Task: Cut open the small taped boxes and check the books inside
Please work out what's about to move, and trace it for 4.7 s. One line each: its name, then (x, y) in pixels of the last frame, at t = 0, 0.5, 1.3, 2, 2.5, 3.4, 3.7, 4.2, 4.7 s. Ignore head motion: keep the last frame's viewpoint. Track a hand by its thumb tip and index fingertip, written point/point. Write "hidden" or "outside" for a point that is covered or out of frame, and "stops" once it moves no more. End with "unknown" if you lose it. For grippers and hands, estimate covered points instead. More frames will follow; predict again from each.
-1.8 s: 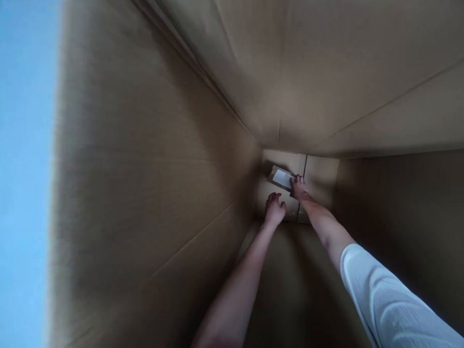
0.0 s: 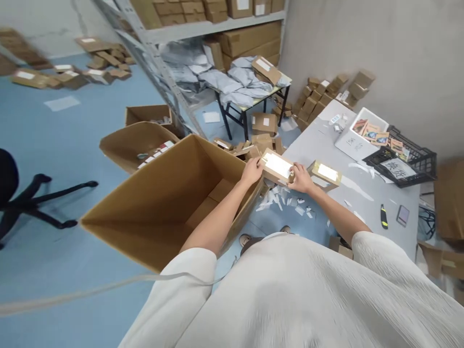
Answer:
small taped cardboard box with white label: (276, 167) (306, 180) (315, 164) (317, 163) (313, 157) (304, 149) (298, 148) stops
small taped cardboard box with white label: (325, 175) (325, 175) (325, 175) (329, 165) (325, 166) (327, 162) (327, 162) (326, 162) (334, 166)
left hand: (260, 165)/(262, 158) (297, 182)/(296, 174) (306, 161)/(308, 154) (312, 166)/(312, 162) (313, 166)/(312, 159) (297, 150)/(296, 145) (291, 151)/(291, 145) (312, 160)/(316, 156) (323, 173)/(325, 169)
right hand: (288, 184)/(287, 170) (317, 193)/(315, 184) (318, 176)/(322, 169) (334, 170)/(338, 166) (327, 173)/(332, 170) (304, 166)/(303, 160) (302, 166)/(301, 160) (319, 169)/(325, 164) (339, 176)/(336, 172)

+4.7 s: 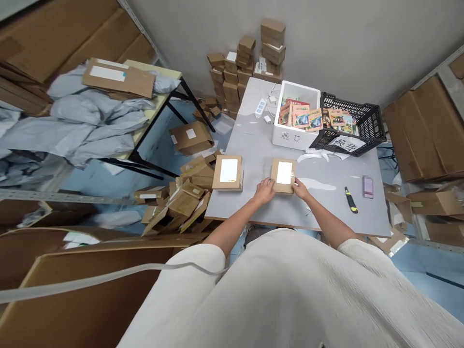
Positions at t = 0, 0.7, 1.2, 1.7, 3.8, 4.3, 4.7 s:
small taped cardboard box with white label: (283, 176) (288, 177) (313, 187) (319, 187) (316, 190) (318, 186) (315, 191)
left hand: (274, 191)/(275, 182) (277, 192)/(280, 183) (302, 199)/(305, 190) (308, 198)/(309, 194) (304, 189)/(301, 178) (306, 181)/(300, 174) (301, 192)/(298, 186)
right hand: (293, 184)/(289, 177) (295, 189)/(293, 181) (319, 197)/(317, 193) (325, 186)/(324, 177) unknown

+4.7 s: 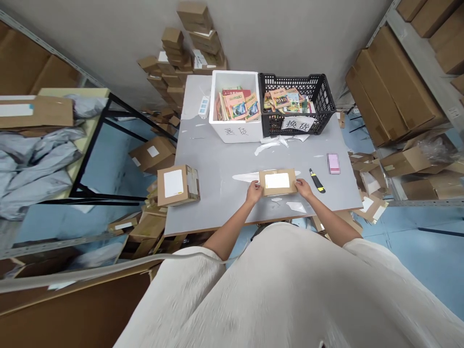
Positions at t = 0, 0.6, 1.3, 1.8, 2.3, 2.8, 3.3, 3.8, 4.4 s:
small taped cardboard box with white label: (277, 182) (277, 181) (279, 177) (268, 174) (257, 172) (278, 169) (282, 167) (265, 170) (278, 179)
left hand: (262, 187)/(259, 181) (264, 181)/(261, 171) (263, 182)/(263, 174) (268, 178)/(270, 170) (246, 175)/(250, 170) (268, 172)/(270, 169) (280, 175)/(283, 172) (255, 171)/(251, 169) (263, 185)/(265, 185)
right hand: (294, 181)/(295, 180) (291, 178)/(294, 170) (294, 179)/(296, 177) (288, 172)/(285, 170) (268, 177)/(268, 173) (289, 172)/(290, 168) (295, 170)/(298, 163) (282, 178)/(283, 176) (295, 183)/(296, 180)

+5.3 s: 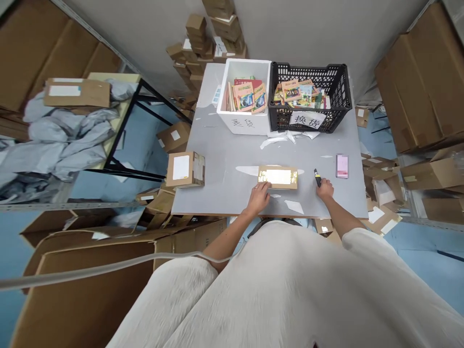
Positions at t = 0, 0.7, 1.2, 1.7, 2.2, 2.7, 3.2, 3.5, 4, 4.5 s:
black and yellow utility knife: (318, 179) (293, 168) (277, 177) (277, 176) (276, 177) (274, 176) (275, 176) (275, 176) (281, 177) (295, 178)
right hand: (319, 187)/(320, 183) (295, 171)/(295, 170) (278, 179)/(278, 177) (278, 179)/(278, 177) (278, 179)/(278, 177) (276, 178)/(278, 177) (277, 179)/(279, 178) (277, 180)/(279, 178) (283, 180)/(284, 179) (299, 178)/(300, 180)

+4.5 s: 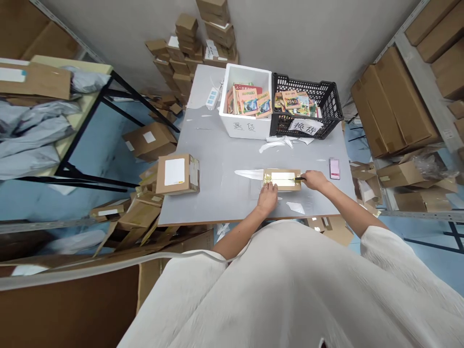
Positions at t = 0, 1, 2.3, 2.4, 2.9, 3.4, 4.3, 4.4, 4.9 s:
black and yellow utility knife: (299, 179) (314, 180) (302, 185) (302, 185) (300, 184) (301, 184) (302, 187) stops
left hand: (274, 195)/(277, 184) (286, 188)/(289, 178) (279, 190)/(281, 180) (279, 190)/(281, 181) (278, 190)/(281, 181) (278, 190)/(282, 182) (279, 191)/(283, 181) (282, 191)/(285, 179) (293, 189)/(293, 180)
right hand: (303, 179)/(302, 181) (318, 183)/(316, 183) (302, 187)/(306, 191) (303, 188)/(306, 191) (300, 187)/(303, 191) (302, 187)/(305, 189) (302, 188)/(306, 192) stops

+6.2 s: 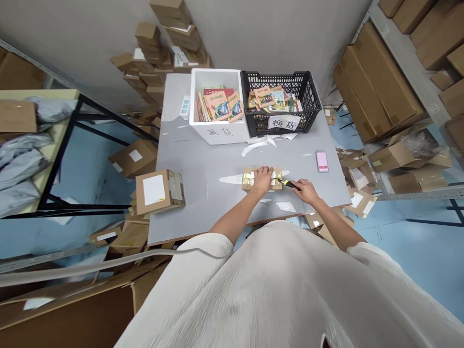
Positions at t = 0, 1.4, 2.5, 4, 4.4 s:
black and yellow utility knife: (289, 184) (290, 182) (299, 175) (280, 171) (281, 173)
left hand: (270, 179)/(274, 170) (271, 179)/(272, 170) (270, 179)/(272, 170) (273, 184)/(267, 170) (258, 190)/(266, 175)
right hand: (292, 188)/(290, 181) (293, 186)/(290, 180) (301, 180)/(298, 174) (278, 174)/(280, 173) (278, 172)/(280, 175)

